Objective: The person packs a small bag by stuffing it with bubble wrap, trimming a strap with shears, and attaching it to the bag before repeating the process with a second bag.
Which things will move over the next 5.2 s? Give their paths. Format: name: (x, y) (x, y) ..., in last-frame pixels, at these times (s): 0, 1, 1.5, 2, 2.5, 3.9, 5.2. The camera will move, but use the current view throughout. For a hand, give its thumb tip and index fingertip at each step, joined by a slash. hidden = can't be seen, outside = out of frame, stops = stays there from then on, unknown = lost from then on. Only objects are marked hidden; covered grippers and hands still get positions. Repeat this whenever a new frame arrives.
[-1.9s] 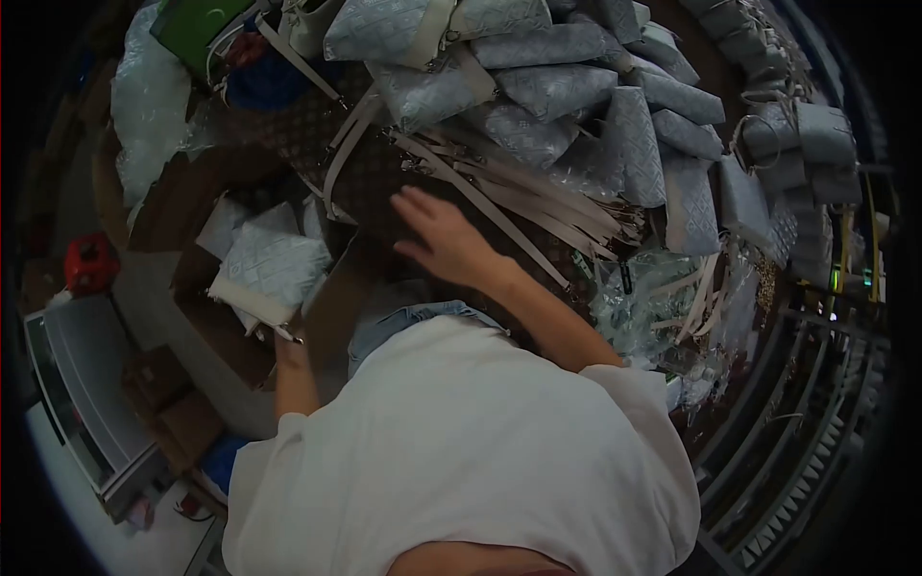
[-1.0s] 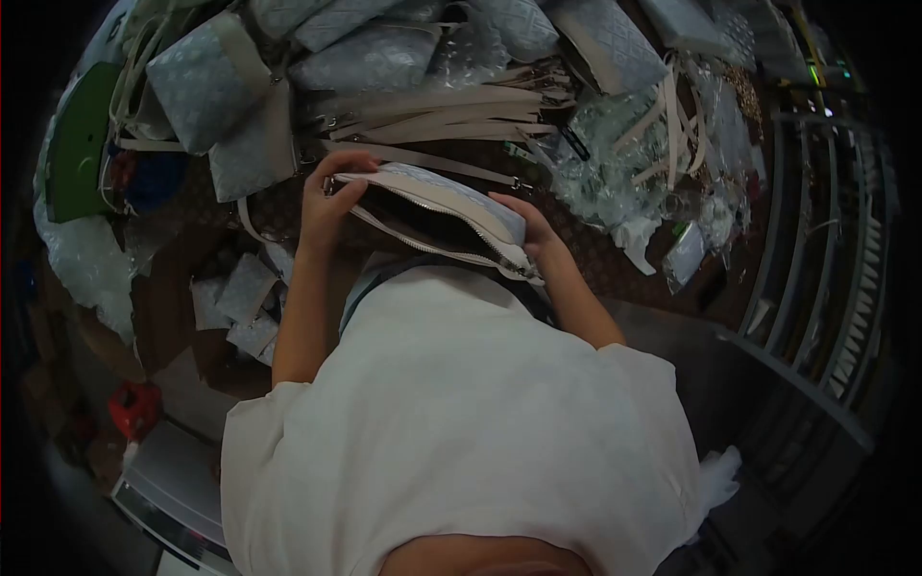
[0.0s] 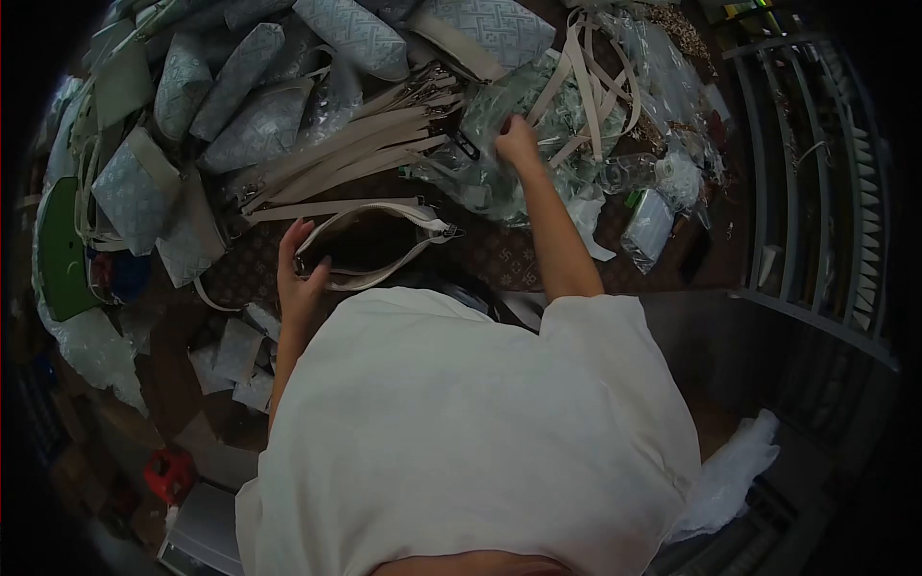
grey patterned pouch with beige trim: (369, 243) (363, 245) (349, 256) hidden hidden (350, 235) (364, 251)
clear bubble wrap piece: (334, 98) (334, 98) (329, 103) (265, 289) (297, 248) (351, 304) (335, 271)
small white sachet: (506, 127) (471, 136) hidden hidden hidden hidden hidden
left hand: (326, 261)/(301, 219) (326, 257)/(311, 224) (327, 268)/(304, 234) (304, 285)/(234, 207) (253, 273)/(247, 210) (330, 300)/(331, 283) (334, 277)/(339, 262)
right hand: (493, 129)/(501, 122) (461, 144)/(462, 135) (335, 110)/(325, 105) (340, 323)/(338, 322) (342, 221)/(312, 218) (423, 294)/(414, 284) (417, 258)/(408, 254)

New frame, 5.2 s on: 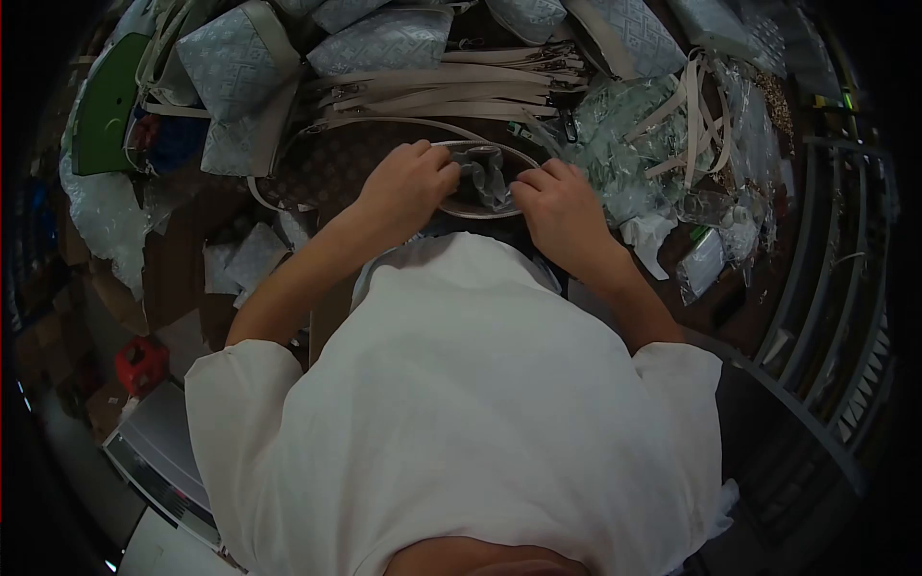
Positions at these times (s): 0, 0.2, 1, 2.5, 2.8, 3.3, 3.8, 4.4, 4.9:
grey patterned pouch with beige trim: (483, 180) (477, 182) (467, 191) stops
clear bubble wrap piece: (486, 177) (486, 185) (448, 232) (448, 232) (448, 232) (448, 232) hidden hidden hidden
beige strap with metal clasps: hidden hidden (419, 100) (534, 112) (532, 150) (534, 199) (489, 210) (498, 241) (506, 253)
small black shears: (569, 125) (569, 125) (569, 125) (569, 125) (569, 125) (569, 125) (569, 125) (564, 112) (612, 180)
left hand: (439, 195)/(449, 182) (453, 196)/(457, 189) (482, 239)/(482, 229) (368, 165)/(380, 177) (376, 205)/(409, 191) (437, 203)/(449, 205) (446, 139)/(465, 147) (502, 187)/(535, 190) (530, 205)/(553, 197)
right hand: (528, 206)/(521, 200) (522, 213)/(521, 210) (465, 114)/(466, 107) (705, 119)/(698, 99) (692, 145)/(688, 123) (598, 210)/(587, 190) (494, 220)/(487, 224) (554, 119)/(570, 120) (610, 181)/(609, 137)

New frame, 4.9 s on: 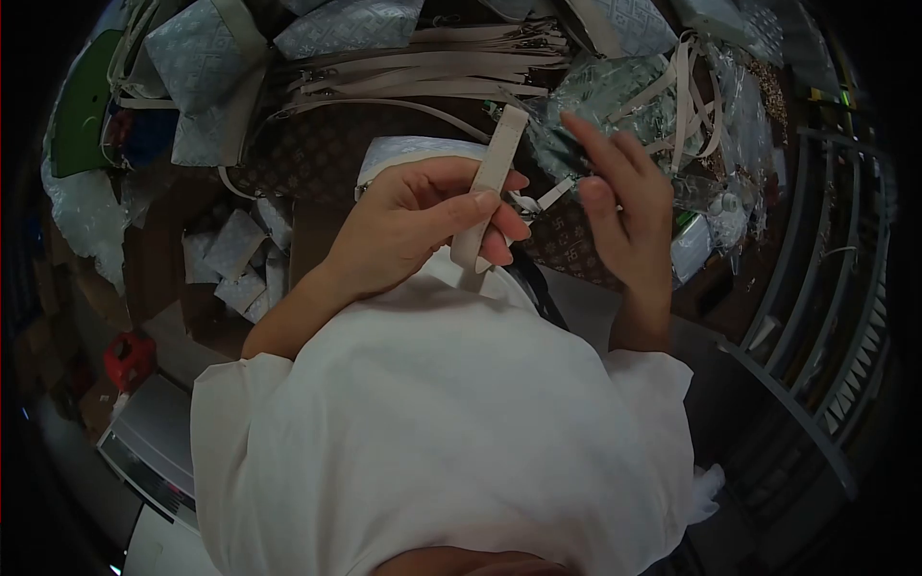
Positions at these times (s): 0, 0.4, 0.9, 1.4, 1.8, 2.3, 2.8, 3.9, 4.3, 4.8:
beige strap with metal clasps: (468, 245) (469, 248) (474, 251) (471, 266) (450, 275) (446, 280) (447, 283) (444, 285) (446, 279) (462, 152)
small black shears: (586, 164) (534, 181) (584, 165) (574, 124) (593, 143) (520, 175) (522, 178) (525, 173) (604, 102) (549, 97)
left hand: (489, 194)/(518, 183) (494, 195)/(515, 181) (498, 189)/(525, 182) (499, 183)/(516, 156) (482, 176)/(514, 159) (482, 176)/(512, 184) (480, 182)/(512, 183) (484, 186)/(513, 165) (474, 165)/(508, 141) (362, 90)/(388, 77)
right hand: (583, 166)/(583, 117) (548, 204)/(551, 164) (566, 186)/(566, 154) (537, 118)/(530, 134) (578, 149)/(587, 123) (531, 198)/(540, 162) (532, 204)/(541, 168) (529, 196)/(544, 164) (585, 120)/(598, 101) (514, 188)/(505, 195)

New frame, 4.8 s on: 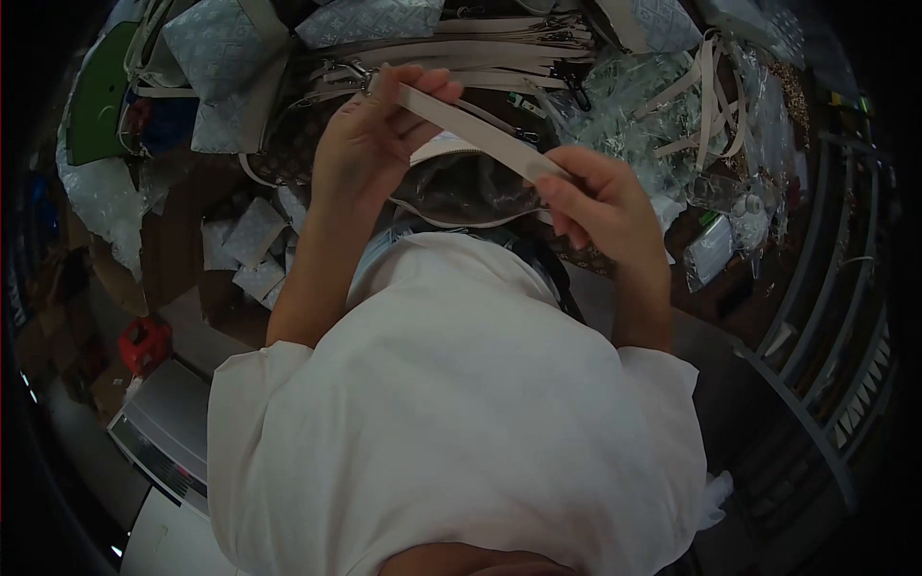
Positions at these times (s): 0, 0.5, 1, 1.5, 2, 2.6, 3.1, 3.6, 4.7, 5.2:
grey patterned pouch with beige trim: (464, 180) (464, 180) (464, 180) (464, 180) (464, 180) (464, 180) (464, 180) (446, 184) (455, 173) (354, 148)
clear bubble wrap piece: (458, 187) (458, 187) (458, 187) (458, 187) (458, 187) (458, 187) hidden hidden (485, 179) (370, 173)
beige strap with metal clasps: (490, 141) (557, 175) (493, 166) (470, 187) (456, 185) (429, 87) (483, 143) (477, 185) (459, 186) (348, 145)
left hand: (389, 75)/(415, 64) (446, 227)/(441, 242) (470, 115)/(492, 114) (379, 181)/(398, 226) (292, 166)/(312, 207) (284, 104)/(365, 66) (497, 202)/(496, 149) (482, 228)/(506, 191) (422, 209)/(454, 177) (359, 210)/(352, 208)
right hand: (542, 179)/(532, 185) (657, 188)/(638, 136) (538, 197)/(525, 209) (594, 202)/(588, 205) (602, 247)/(592, 203) (581, 183)/(550, 208) (517, 189)/(492, 207) (502, 187)/(502, 154) (537, 206)/(540, 190) (391, 222)/(397, 213)

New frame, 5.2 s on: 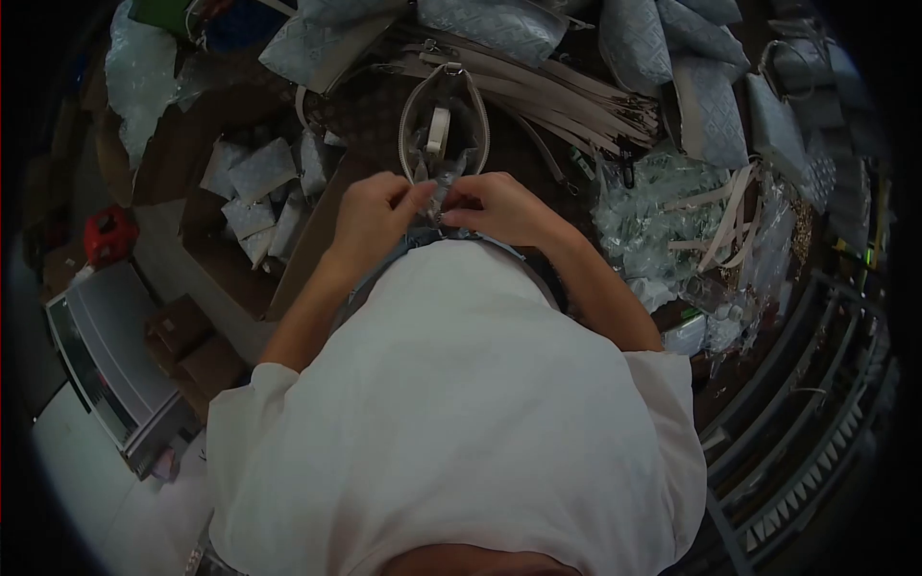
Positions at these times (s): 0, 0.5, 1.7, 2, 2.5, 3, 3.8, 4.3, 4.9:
grey patterned pouch with beige trim: (444, 137) (440, 137) (438, 158) (456, 148) (433, 118) (438, 109) (271, 173) stops
grey patterned pouch with beige trim: (493, 24) (493, 24) (493, 24) (493, 24) (493, 24) (493, 24) (493, 35) (515, 141) (516, 196)
left hand: (419, 195)/(412, 189) (445, 170)/(451, 153) (430, 254)/(429, 260) (414, 228)/(414, 241) (381, 101)/(422, 98) (365, 101)/(410, 92) (257, 186)/(262, 185) (457, 92)/(462, 82) (474, 172)/(497, 126)
right hand: (450, 218)/(456, 213) (437, 226)/(427, 215) (443, 146)/(447, 142) (456, 63)/(462, 56) (421, 74)/(460, 9) (350, 71)/outside (545, 32)/(550, 47) (550, 183)/(583, 152) (663, 223)/(663, 216)

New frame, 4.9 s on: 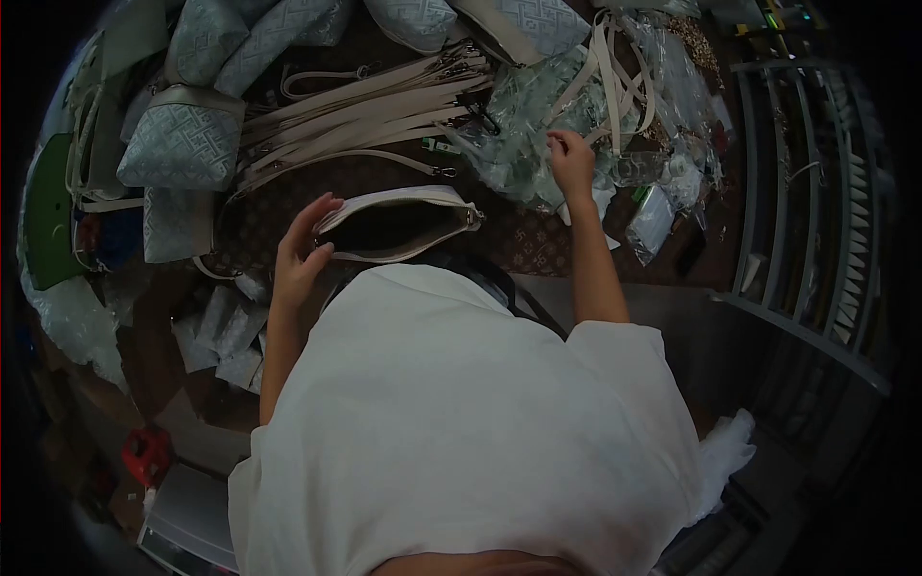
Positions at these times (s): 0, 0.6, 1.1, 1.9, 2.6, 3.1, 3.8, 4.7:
grey patterned pouch with beige trim: (396, 225) (408, 198) (408, 198) (410, 197) (410, 200) (407, 197) (380, 206) (311, 194)
small white sachet: hidden (534, 119) (547, 118) (465, 105) hidden hidden hidden hidden
beige strap with metal clasps: (346, 154) (346, 154) (346, 154) (346, 154) (341, 153) (332, 155) (302, 164) hidden
left hand: (335, 246)/(327, 193) (354, 196)/(358, 179) (368, 194)/(366, 183) (368, 203)/(366, 188) (365, 211)/(364, 192) (365, 218)/(365, 195) (356, 199)/(351, 189) (134, 295)/(143, 298)
right hand: (547, 141)/(543, 134) (532, 124)/(533, 116) (547, 118)/(554, 121) (439, 108)/(438, 98) (413, 150)/(407, 135) (415, 139)/(413, 136) (424, 216)/(398, 170) (328, 145)/(332, 127)

